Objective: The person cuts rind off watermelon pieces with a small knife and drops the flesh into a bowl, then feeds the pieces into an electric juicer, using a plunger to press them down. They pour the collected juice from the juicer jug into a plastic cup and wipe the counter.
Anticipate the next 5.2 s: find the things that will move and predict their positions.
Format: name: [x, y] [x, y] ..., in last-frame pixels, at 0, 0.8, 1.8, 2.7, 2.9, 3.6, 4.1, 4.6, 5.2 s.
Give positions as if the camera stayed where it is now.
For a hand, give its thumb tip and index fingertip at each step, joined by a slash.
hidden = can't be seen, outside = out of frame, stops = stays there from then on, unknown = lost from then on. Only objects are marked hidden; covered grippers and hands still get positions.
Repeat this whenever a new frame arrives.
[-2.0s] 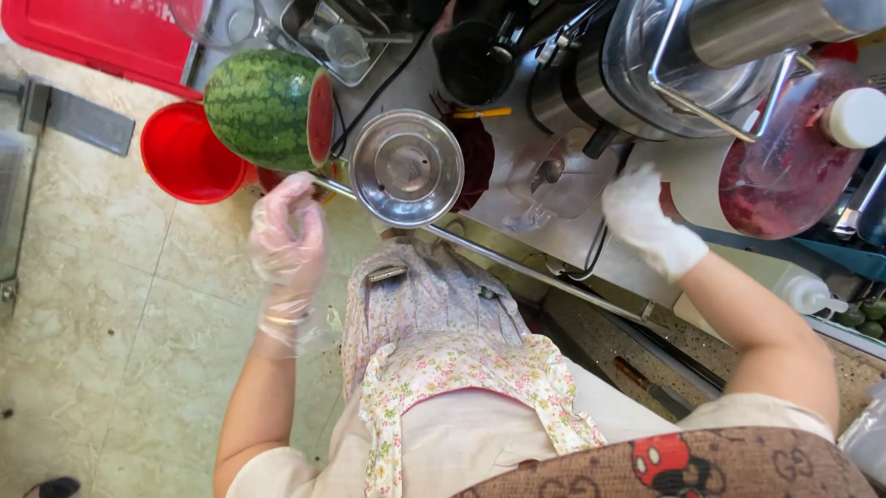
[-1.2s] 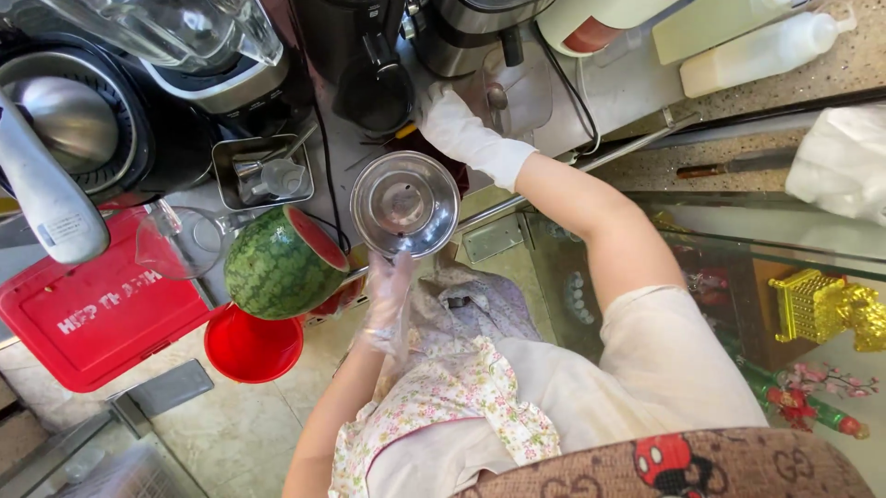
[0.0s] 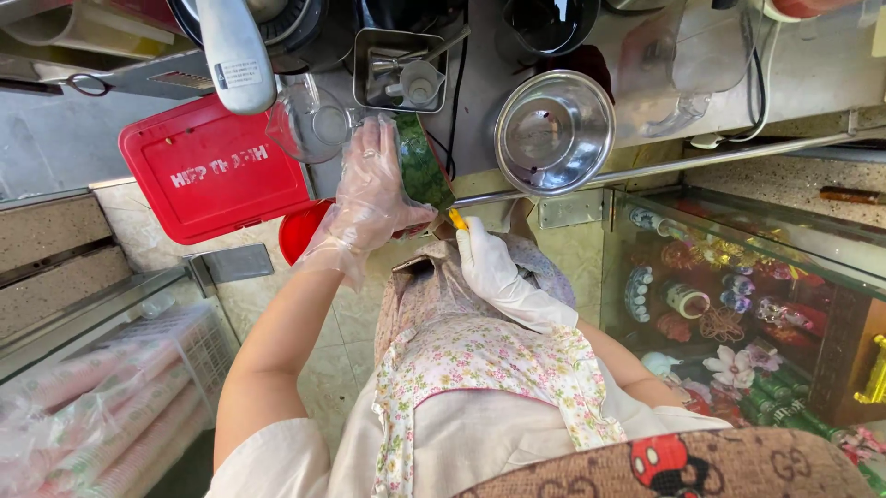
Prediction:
small knife with yellow handle: [448, 208] [463, 205] [476, 208] [506, 245] [511, 238] [504, 225] [542, 211] [501, 202] [519, 221]
large cut watermelon: [406, 169] [414, 168] [429, 166] [451, 204] [459, 189] [466, 187] [441, 196] [431, 192] [430, 196]
left hand: [430, 218]/[383, 120] [438, 214]/[391, 117] [444, 208]/[408, 107] [469, 219]/[438, 159] [477, 212]/[447, 147] [483, 209]/[456, 134] [452, 213]/[428, 143] [447, 214]/[414, 148] [432, 190]/[412, 144]
right hand: [461, 232]/[463, 225] [463, 229]/[473, 210] [474, 244]/[482, 219] [486, 275]/[499, 229] [496, 274]/[508, 226] [487, 241]/[499, 199] [505, 222]/[506, 214] [472, 205]/[471, 215] [470, 246]/[488, 219]

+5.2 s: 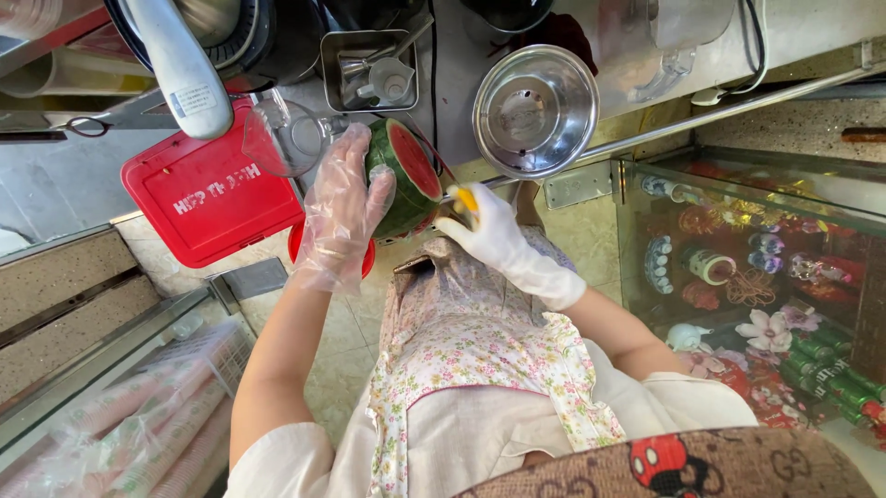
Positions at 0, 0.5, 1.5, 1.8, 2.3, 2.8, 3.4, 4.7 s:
small knife with yellow handle: [455, 187] [451, 111] [470, 222] [469, 198] [454, 207] [430, 230] [380, 270] [378, 292]
large cut watermelon: [383, 178] [366, 186] [281, 209] stops
watermelon slice: [411, 163] [413, 153] [457, 151] [467, 151] [445, 192] [440, 246] [409, 296] [357, 280]
left hand: [389, 173]/[363, 131] [373, 167]/[351, 131] [425, 129]/[435, 119] [435, 133]/[450, 123] [409, 178]/[422, 163] [409, 237]/[409, 216] [376, 287]/[382, 257] [327, 274]/[338, 269]
right hand: [442, 225]/[458, 196] [443, 144]/[450, 132] [482, 231]/[480, 181] [480, 212]/[478, 172] [474, 219]/[449, 180] [455, 242]/[429, 222] [410, 272]/[394, 261] [392, 292]/[363, 270]

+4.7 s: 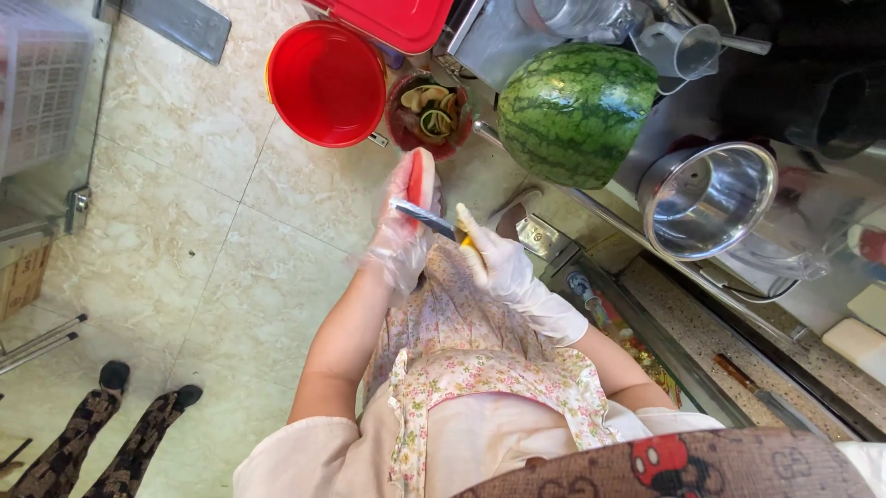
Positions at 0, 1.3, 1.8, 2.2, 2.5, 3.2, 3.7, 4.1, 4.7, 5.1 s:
small knife with yellow handle: [458, 234] [479, 195] [462, 181] [493, 146] [478, 253] [519, 272] [693, 258] [755, 142] [790, 53] [790, 53]
watermelon slice: [419, 187] [457, 211] [451, 221] [405, 201] [419, 195] [506, 255] [640, 271] [658, 252] [717, 229] [881, 266]
left hand: [406, 156]/[418, 163] [450, 174]/[459, 160] [452, 185]/[462, 168] [379, 172]/[386, 157] [392, 162]/[407, 154] [515, 213]/[541, 199] [645, 246]/[661, 241] [686, 272]/[682, 191] [730, 233]/[733, 208] outside
right hand: [468, 245]/[468, 204] [495, 218]/[489, 173] [481, 199]/[461, 176] [494, 173]/[498, 144] [496, 262]/[495, 217] [530, 285]/[562, 218] [686, 286]/[709, 239] [747, 166]/[809, 92] outside outside/[869, 201]

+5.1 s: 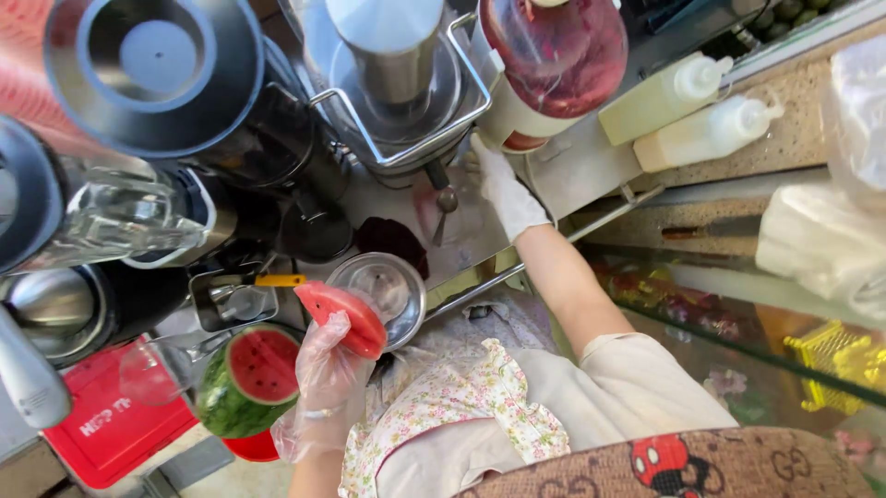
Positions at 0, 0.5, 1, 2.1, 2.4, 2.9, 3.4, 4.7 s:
watermelon slice: [343, 318] [389, 272] [449, 226] [492, 47] hidden hidden hidden hidden
broken piece of watermelon flesh: hidden hidden hidden [532, 185] [525, 224] [523, 232] [558, 227] hidden
white juicer plunger: [535, 8] [535, 8] [520, 25] [550, 7] [505, 32] [479, 16] outside [537, 24]
left hand: [341, 320]/[346, 294] [385, 273]/[383, 260] [461, 222]/[459, 207] [496, 74]/[499, 38] [520, 234]/[535, 215] [522, 241]/[524, 237] [554, 244]/[559, 224] [502, 188]/[477, 165]
right hand: [475, 136]/[470, 144] [445, 104]/[421, 108] [490, 77]/[497, 16] outside [475, 68]/outside [454, 54]/outside outside [497, 68]/outside

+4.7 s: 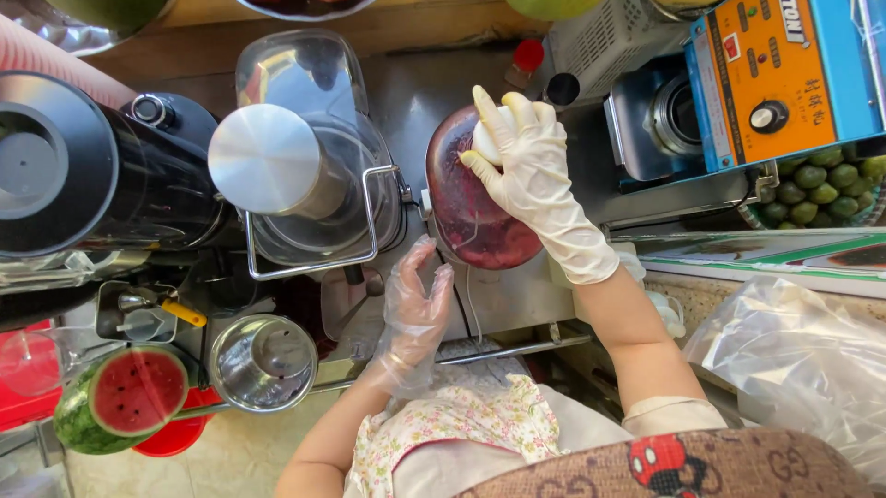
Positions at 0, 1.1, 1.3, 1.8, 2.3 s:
white juicer plunger: [494, 140] [441, 196] [378, 192] [378, 192] hidden
round steel bowl: [263, 362] [263, 362] [263, 362] [269, 351] [278, 336]
dark red cloth: [300, 304] [300, 304] [300, 304] [300, 304] [355, 313]
left hand: [451, 271]/[430, 245] [419, 239]/[419, 227] [407, 306]/[404, 286] [256, 376]/[219, 384] [267, 368]/[262, 353]
right hand: [463, 160]/[480, 93] [438, 191]/[448, 136] [430, 217]/[449, 177] [323, 341]/[311, 307] [371, 344]/[362, 327]

